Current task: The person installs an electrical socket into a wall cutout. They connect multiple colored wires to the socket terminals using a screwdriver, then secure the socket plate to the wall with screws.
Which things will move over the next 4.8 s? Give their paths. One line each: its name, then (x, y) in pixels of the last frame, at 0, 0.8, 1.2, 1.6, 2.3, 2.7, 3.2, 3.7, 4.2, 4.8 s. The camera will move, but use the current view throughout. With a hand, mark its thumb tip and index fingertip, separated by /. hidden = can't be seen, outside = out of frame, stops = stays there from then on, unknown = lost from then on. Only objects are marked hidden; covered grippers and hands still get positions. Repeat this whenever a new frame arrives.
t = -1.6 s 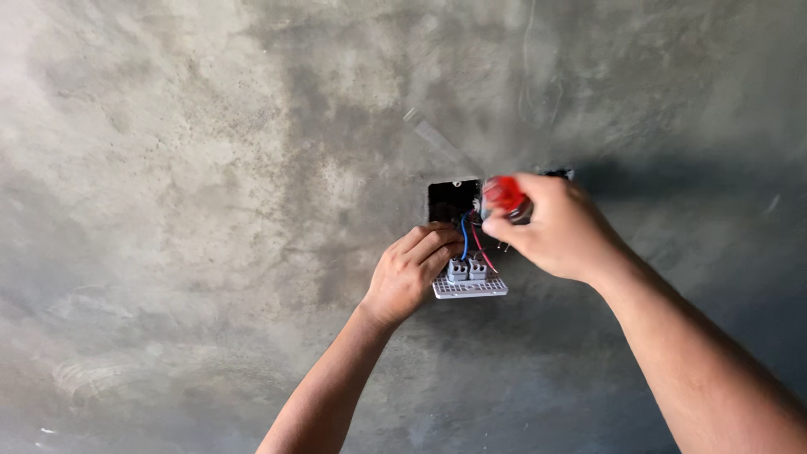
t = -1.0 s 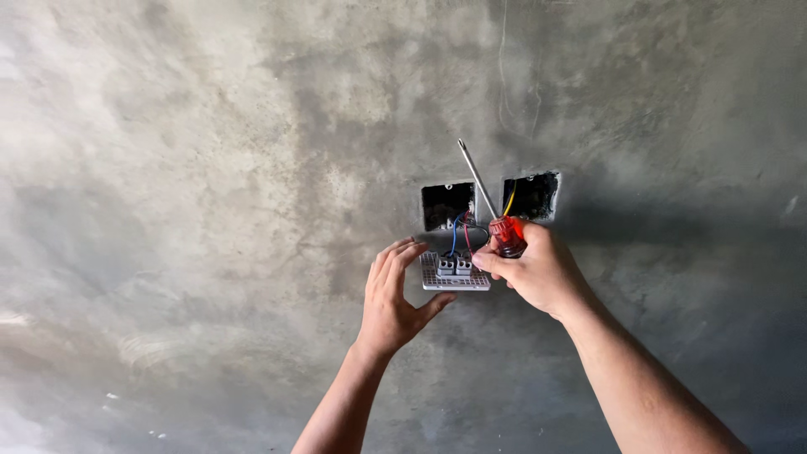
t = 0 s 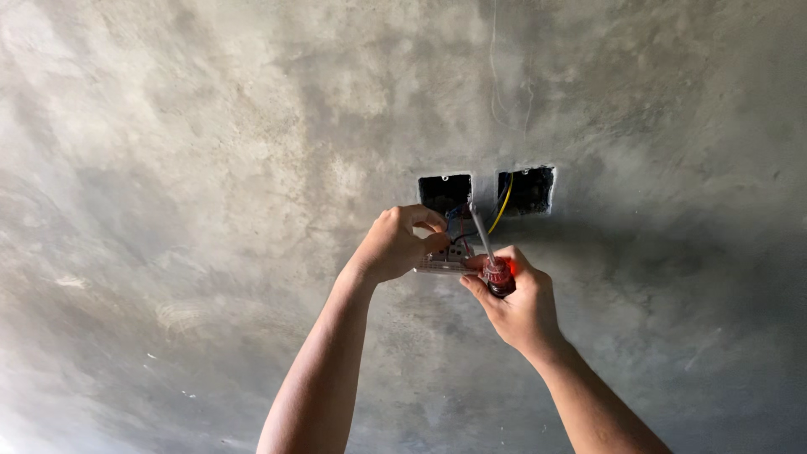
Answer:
red-handled screwdriver: (496, 269) (547, 292) (553, 318) (477, 321) (447, 306) (451, 303) (433, 289) (476, 300) (468, 298) (506, 303)
white electrical socket plate: (445, 260) (441, 262) (455, 261) stops
left hand: (443, 241)/(439, 232) (425, 301)/(390, 267) (444, 259)/(452, 226) (443, 250)/(454, 232) stops
right hand: (463, 277)/(485, 269) (536, 323)/(540, 285) (563, 360)/(580, 312) (486, 357)/(496, 329) (451, 363)/(446, 319) (461, 360)/(443, 313) (439, 337)/(435, 291) (473, 363)/(496, 294) (480, 354)/(486, 299) (526, 326)/(506, 275)

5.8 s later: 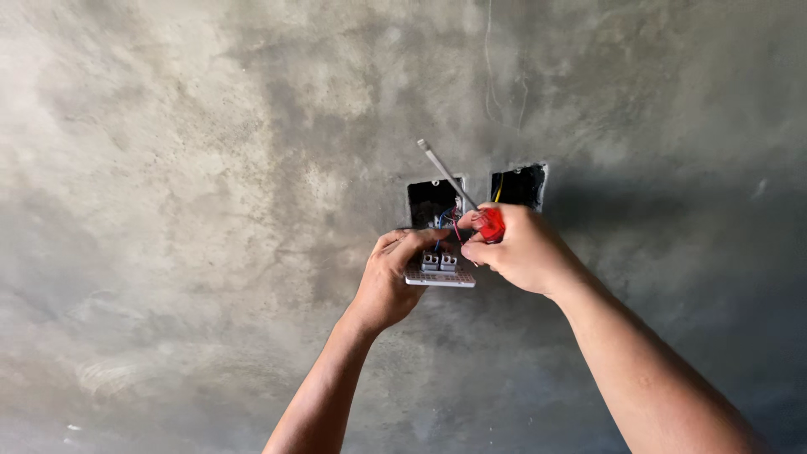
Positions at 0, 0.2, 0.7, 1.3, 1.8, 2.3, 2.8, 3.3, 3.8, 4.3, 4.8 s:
red-handled screwdriver: (485, 221) (498, 223) (486, 225) (491, 229) (486, 231) (487, 237) (489, 236) (484, 245) (543, 274) (563, 303) (545, 301)
white electrical socket plate: (440, 271) (437, 268) (431, 264) (431, 271) (426, 274) (427, 276) (427, 279) (427, 282) (420, 275) (441, 262) (446, 262)
left hand: (433, 272)/(440, 236) (429, 271)/(435, 230) (438, 264)/(436, 228) (438, 276)/(437, 238) (425, 274)/(428, 234) (429, 272)/(432, 241) (427, 276)/(429, 246) (429, 280)/(428, 248) (414, 272)/(429, 240) (430, 266)/(450, 236) (447, 262)/(453, 231)
right hand: (466, 249)/(465, 232) (466, 246)/(466, 219) (453, 239)/(471, 204) (456, 243)/(478, 202) (452, 247)/(468, 207) (452, 249)/(473, 221) (455, 250)/(475, 221) (452, 256)/(470, 234) (529, 294)/(536, 265) (542, 304)/(568, 300) (545, 352)/(566, 308)

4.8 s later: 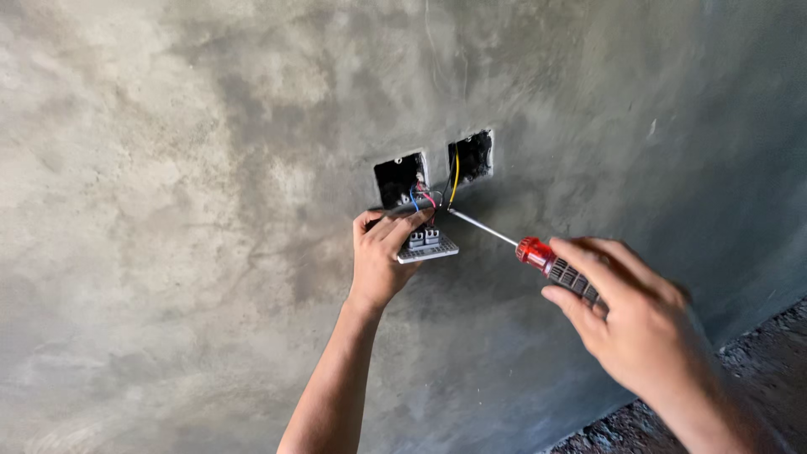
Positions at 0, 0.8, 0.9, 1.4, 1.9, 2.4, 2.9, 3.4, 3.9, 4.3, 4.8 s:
red-handled screwdriver: (533, 253) (498, 282) (495, 280) (487, 271) (486, 270) (524, 263) (450, 197) (429, 193) (429, 201) (526, 193) (517, 279)
white electrical socket plate: (426, 246) (425, 247) (425, 248) (426, 244) (426, 244) (424, 245) (420, 265) (423, 267) (428, 265) (423, 252) (427, 242)
red wire: (430, 199) (430, 199) (430, 199) (430, 199) (430, 199) (430, 199) (430, 199) (436, 214) (441, 218) (434, 210) (434, 210)
left hand: (426, 247)/(429, 213) (428, 246)/(427, 214) (429, 246)/(428, 214) (430, 242)/(426, 212) (431, 245)/(426, 214) (426, 245)/(424, 212) (425, 268)/(421, 229) (433, 268)/(424, 224) (428, 265)/(429, 223) (421, 255)/(424, 216) (426, 251)/(423, 210)
right hand: (544, 299)/(553, 254) (513, 320)/(517, 284) (514, 321)/(513, 287) (503, 319)/(502, 265) (504, 319)/(505, 268) (553, 305)/(564, 254) (446, 234)/(444, 208) (434, 232)/(438, 198) (435, 235)/(441, 199) (532, 231)/(540, 193) (547, 317)/(546, 277)

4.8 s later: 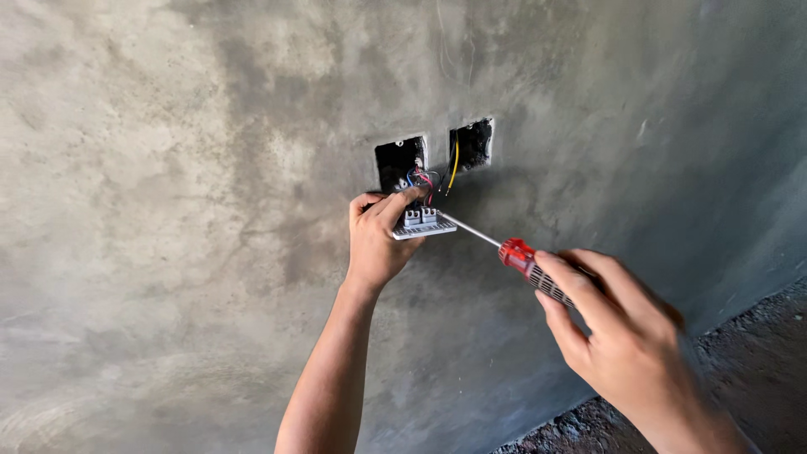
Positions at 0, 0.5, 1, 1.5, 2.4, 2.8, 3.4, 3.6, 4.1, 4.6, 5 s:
red-handled screwdriver: (516, 255) (499, 260) (484, 254) (486, 246) (486, 242) (488, 242) (495, 231) (489, 241) (483, 238) (670, 205) (606, 364)
white electrical socket plate: (424, 224) (425, 225) (428, 227) (426, 226) (428, 226) (431, 226) (433, 225) (432, 227) (432, 228) (430, 234) (356, 196)
left hand: (422, 234)/(421, 193) (426, 232)/(424, 194) (427, 231)/(424, 195) (426, 232)/(424, 194) (428, 229)/(427, 192) (426, 226)/(427, 187) (424, 226)/(421, 190) (422, 226)/(423, 189) (427, 229)/(423, 193) (423, 240)/(418, 196) (370, 230)/(359, 208)
right hand: (543, 292)/(544, 252) (524, 302)/(521, 259) (525, 299)/(495, 269) (501, 285)/(518, 238) (502, 287)/(519, 237) (499, 273)/(536, 239) (514, 247)/(548, 219) (508, 282)/(521, 231) (496, 268)/(519, 225) (689, 247)/(695, 216) (623, 385)/(617, 385)

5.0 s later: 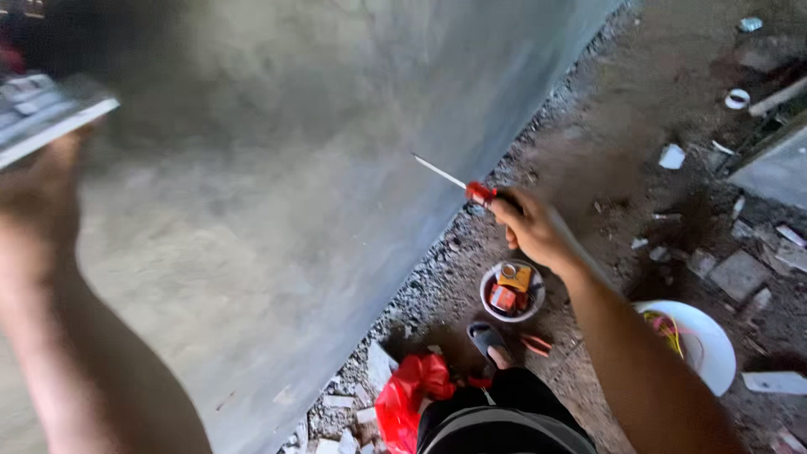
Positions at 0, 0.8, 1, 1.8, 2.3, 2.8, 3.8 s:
white electrical socket plate: (44, 120) hidden hidden (214, 141) outside outside outside
red wire: (38, 75) (38, 75) (38, 75) (38, 75) (38, 75) (38, 75) outside
yellow wire: (30, 1) (30, 1) (30, 1) (30, 1) outside stops
left hand: (120, 161)/(56, 138) (494, 363)/(479, 339) (490, 347)/(474, 322) (253, 211)/(155, 189) (82, 143)/outside outside (1, 121)/outside
right hand: (497, 208)/(495, 208) (508, 353)/(506, 352) (485, 322)/(492, 310) (385, 123)/(381, 100) outside outside outside

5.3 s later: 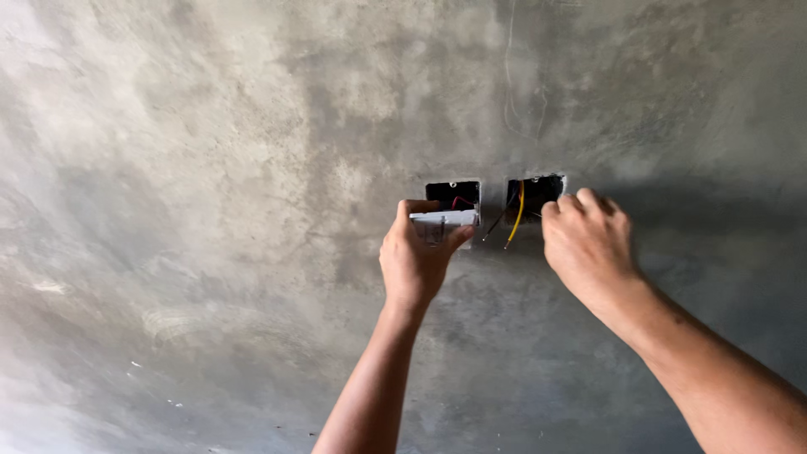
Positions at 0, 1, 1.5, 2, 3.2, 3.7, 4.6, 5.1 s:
white electrical socket plate: (441, 228) (441, 225) (449, 230) (451, 235) (452, 237) (452, 243) (451, 237) (459, 216)
left hand: (474, 232)/(433, 208) (449, 254)/(455, 181) (443, 253)/(460, 192) (444, 253)/(460, 197) (444, 263)/(464, 202) (447, 265)/(452, 199) (444, 258)/(456, 194) (454, 253)/(456, 175)
right hand: (560, 219)/(558, 216) (565, 212)/(563, 223) (542, 210)/(550, 196) (519, 195)/(531, 198) (524, 196)/(536, 192) (530, 194)/(538, 196) (527, 203)/(528, 209) (481, 241)/(481, 195)

